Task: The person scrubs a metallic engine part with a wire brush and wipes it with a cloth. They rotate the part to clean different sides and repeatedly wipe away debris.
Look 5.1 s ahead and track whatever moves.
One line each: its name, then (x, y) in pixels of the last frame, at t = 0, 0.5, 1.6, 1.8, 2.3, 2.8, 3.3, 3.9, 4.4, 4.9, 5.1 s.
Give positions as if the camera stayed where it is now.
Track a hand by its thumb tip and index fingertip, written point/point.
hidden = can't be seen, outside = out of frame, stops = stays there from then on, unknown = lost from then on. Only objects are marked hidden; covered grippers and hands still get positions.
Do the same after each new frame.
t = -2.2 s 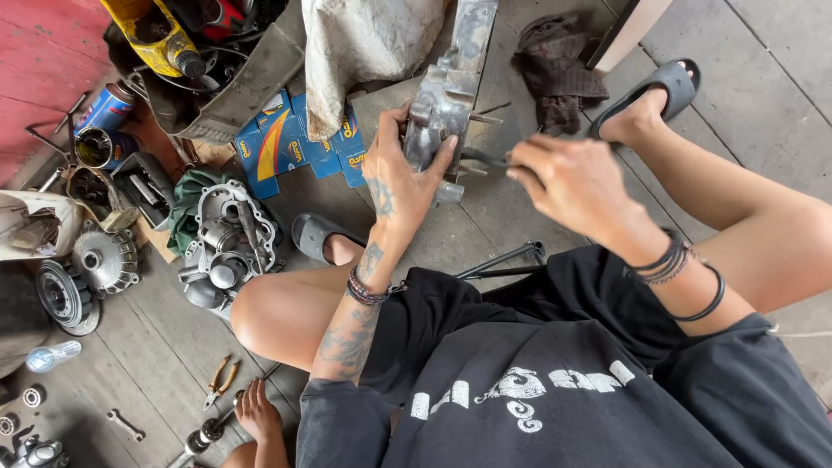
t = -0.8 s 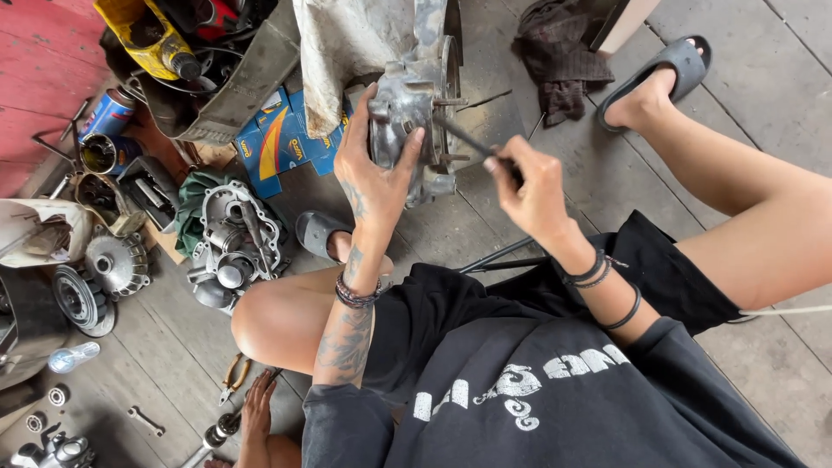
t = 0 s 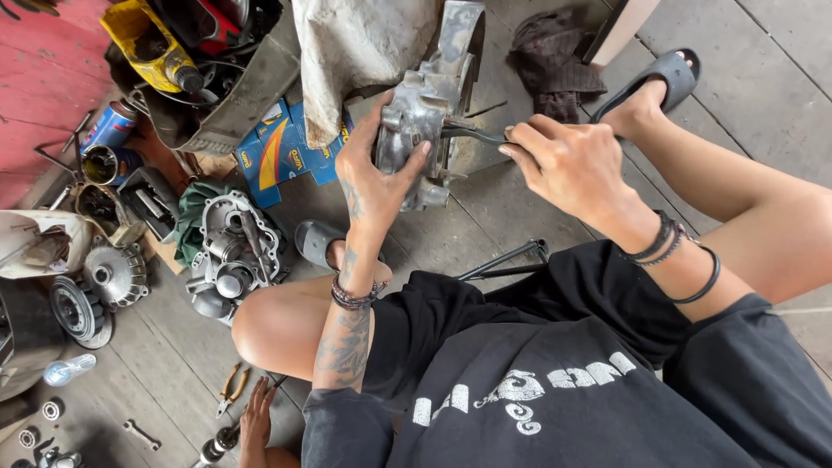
silver metal engine casing: (429, 110) (434, 109) (432, 109) (433, 110) (446, 115) (436, 112) (433, 110) (454, 106) (439, 108) (401, 120) (402, 108)
black-handled wire brush: (494, 139) (497, 146) (494, 159) (503, 151) (513, 180) (499, 168) (491, 177) (487, 186) (491, 193) (537, 124) (509, 135)
left hand: (425, 135)/(389, 88) (427, 134)/(390, 87) (427, 137)/(388, 89) (426, 135)/(390, 88) (433, 147)/(403, 100) (426, 135)/(392, 90) (423, 134)/(384, 92) (457, 145)/(425, 97) (437, 139)/(403, 95) (370, 131)/(337, 97) (369, 135)/(332, 101)
right hand: (508, 143)/(520, 148) (511, 157)/(521, 164) (505, 161)/(513, 162) (504, 152)/(512, 152) (502, 177)/(516, 181) (498, 182)/(506, 177) (495, 185)/(502, 179) (508, 192)/(503, 176) (510, 187)/(513, 193) (543, 144)/(543, 127) (502, 148)/(511, 134)

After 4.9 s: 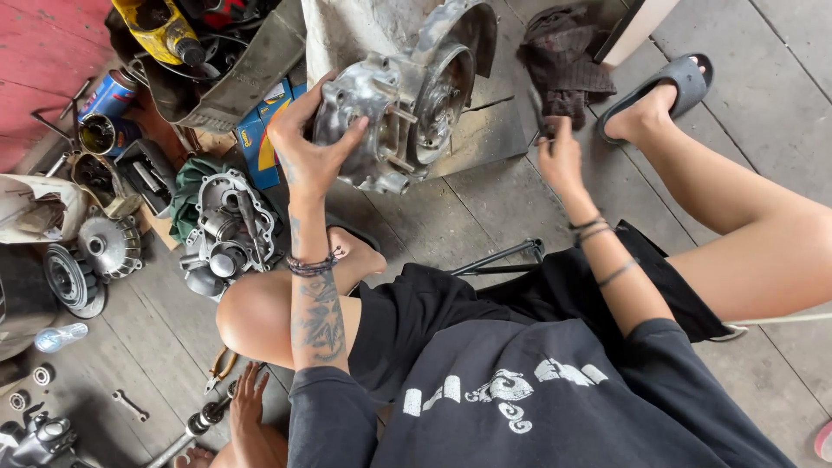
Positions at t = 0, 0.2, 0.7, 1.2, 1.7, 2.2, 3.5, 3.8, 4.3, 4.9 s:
silver metal engine casing: (400, 104) (402, 92) (383, 83) (398, 86) (391, 86) (401, 103) (422, 105) (444, 98) (450, 86) (416, 89)
black-handled wire brush: (541, 117) (511, 128) (498, 123) stops
dark brown cloth: (567, 62) (567, 62) (567, 62) (541, 69) (442, 145) (453, 155) (446, 180) (452, 187) (546, 158) (574, 54)
left hand: (368, 113)/(335, 75) (367, 118)/(330, 79) (347, 112)/(311, 84) (379, 89)/(339, 60) (393, 94)/(351, 61) (390, 101)/(353, 74) (419, 107)/(383, 72) (448, 102)/(416, 60) (449, 93)/(420, 51) (386, 96)/(351, 58)
right hand: (548, 139)/(548, 121) (506, 141)/(516, 127) (572, 112)/(576, 111) (488, 113)/(475, 91) (423, 89)/(429, 90) (447, 112)/(444, 106) (440, 156)/(454, 143) (462, 149)/(480, 156) (618, 128)/(613, 109) (586, 37)/(600, 27)

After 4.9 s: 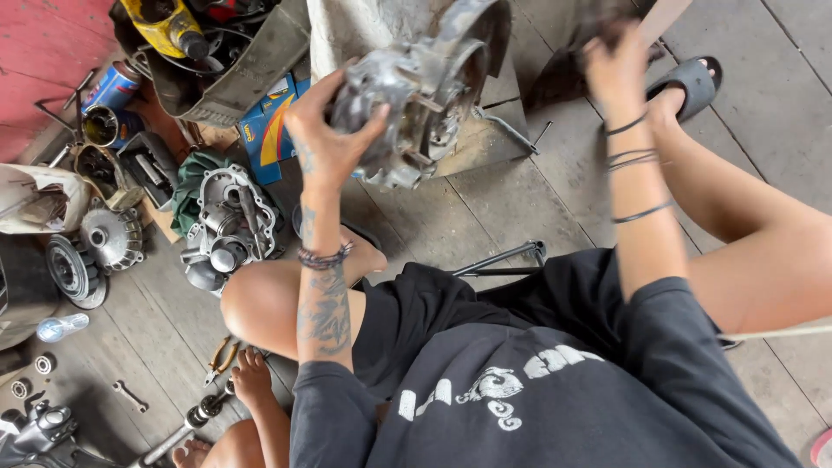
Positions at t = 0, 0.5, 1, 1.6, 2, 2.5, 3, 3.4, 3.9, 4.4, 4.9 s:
silver metal engine casing: (416, 97) (400, 88) (403, 101) (395, 115) (427, 103) (443, 107) (419, 109) (398, 109) (404, 111) stops
black-handled wire brush: (510, 130) (522, 80) (536, 120) (382, 236) (364, 247) (368, 303) (414, 271) (414, 212) (425, 219) (416, 212) (392, 221)
left hand: (385, 103)/(350, 65) (364, 106)/(333, 83) (373, 113)/(342, 84) (395, 109)/(357, 89) (431, 123)/(394, 91) (446, 126)/(410, 98) (422, 116)/(382, 71) (363, 98)/(344, 72) (353, 95)/(345, 71) (364, 95)/(353, 70) (373, 96)/(360, 71)
right hand: (592, 41)/(606, 32) (528, 110)/(534, 105) (541, 141)/(545, 147) (477, 160)/(478, 154) (452, 155)/(447, 146) (497, 192)/(489, 182) (500, 182)/(500, 178) (463, 165)/(462, 162) (473, 166)/(471, 172) (480, 153)/(490, 155) (466, 152)/(468, 145)

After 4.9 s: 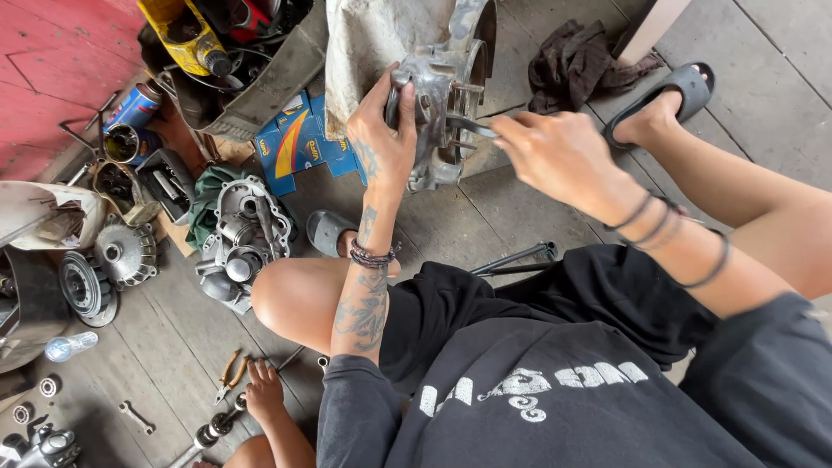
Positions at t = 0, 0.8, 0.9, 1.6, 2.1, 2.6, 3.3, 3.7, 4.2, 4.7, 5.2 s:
silver metal engine casing: (439, 97) (440, 93) (439, 85) (447, 86) (440, 97) (453, 97) (463, 94) (460, 94) stops
black-handled wire brush: (486, 131) (501, 102) (497, 103) (507, 118) (485, 140) (503, 134) (510, 138) (515, 126) stops
left hand: (410, 83)/(396, 62) (438, 80)/(416, 75) (436, 72)/(411, 63) (447, 82)/(411, 60) (439, 91)/(401, 77) (453, 99)/(415, 85) (459, 102)/(418, 92) (458, 102)/(418, 89) (456, 102)/(417, 90) (462, 101)/(424, 87) (453, 105)/(416, 90)
right hand: (494, 136)/(496, 131) (521, 101)/(531, 104) (515, 112)/(526, 118) (521, 123)/(534, 123) (498, 153)/(498, 146) (525, 149)/(522, 142) (526, 150)/(531, 150) (531, 140)/(533, 143) (528, 136)/(533, 139) (535, 135)/(542, 133) (535, 133)/(540, 132)

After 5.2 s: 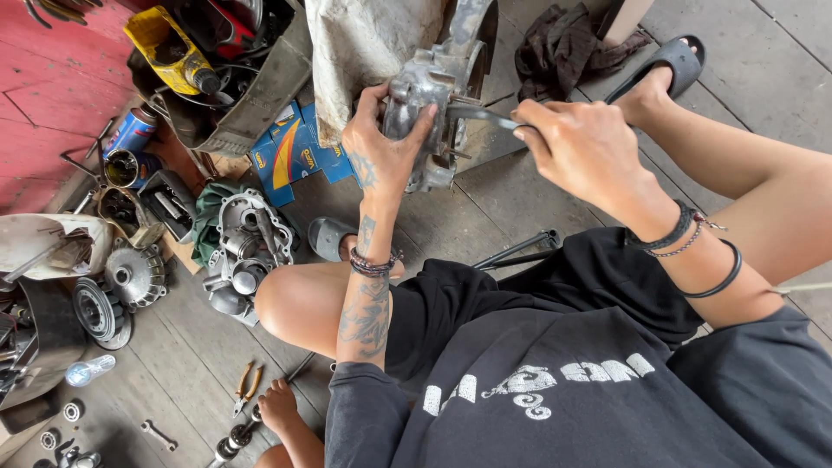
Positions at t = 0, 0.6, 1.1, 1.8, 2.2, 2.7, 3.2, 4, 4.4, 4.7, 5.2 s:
silver metal engine casing: (435, 91) (434, 96) (437, 96) (443, 99) (443, 103) (446, 96) (449, 90) (480, 89) (463, 87) (454, 87) (445, 85)
black-handled wire brush: (501, 121) (492, 126) (496, 125) (489, 160) (460, 166) (454, 164) (464, 151) (483, 155) (475, 158) (471, 156) (468, 156)
left hand: (432, 107)/(395, 95) (428, 104)/(389, 99) (431, 104)/(394, 95) (438, 110)/(404, 90) (419, 124)/(394, 99) (422, 104)/(392, 90) (419, 97)/(392, 83) (457, 104)/(434, 85) (439, 98)/(411, 78) (425, 93)/(402, 81) (412, 88)/(389, 83)
right hand: (517, 126)/(523, 126) (507, 133)/(513, 133) (511, 132)/(518, 134) (502, 161)/(509, 166) (468, 174)/(472, 168) (460, 173)/(453, 180) (461, 159)/(451, 159) (483, 160)/(476, 153) (481, 166)/(478, 166) (476, 170)/(473, 165) (471, 164)/(467, 157)

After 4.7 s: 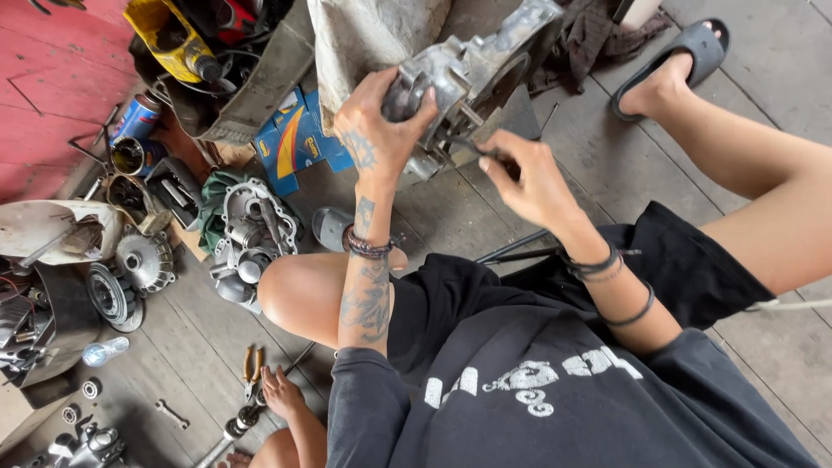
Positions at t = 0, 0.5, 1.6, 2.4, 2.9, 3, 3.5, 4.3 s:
right hand: (483, 167)/(480, 162) (478, 160)/(475, 153) (466, 152)/(460, 142) (481, 174)/(473, 157) (486, 174)/(481, 159) (493, 175)/(488, 160) (492, 167)/(487, 153) (484, 163)/(477, 151)

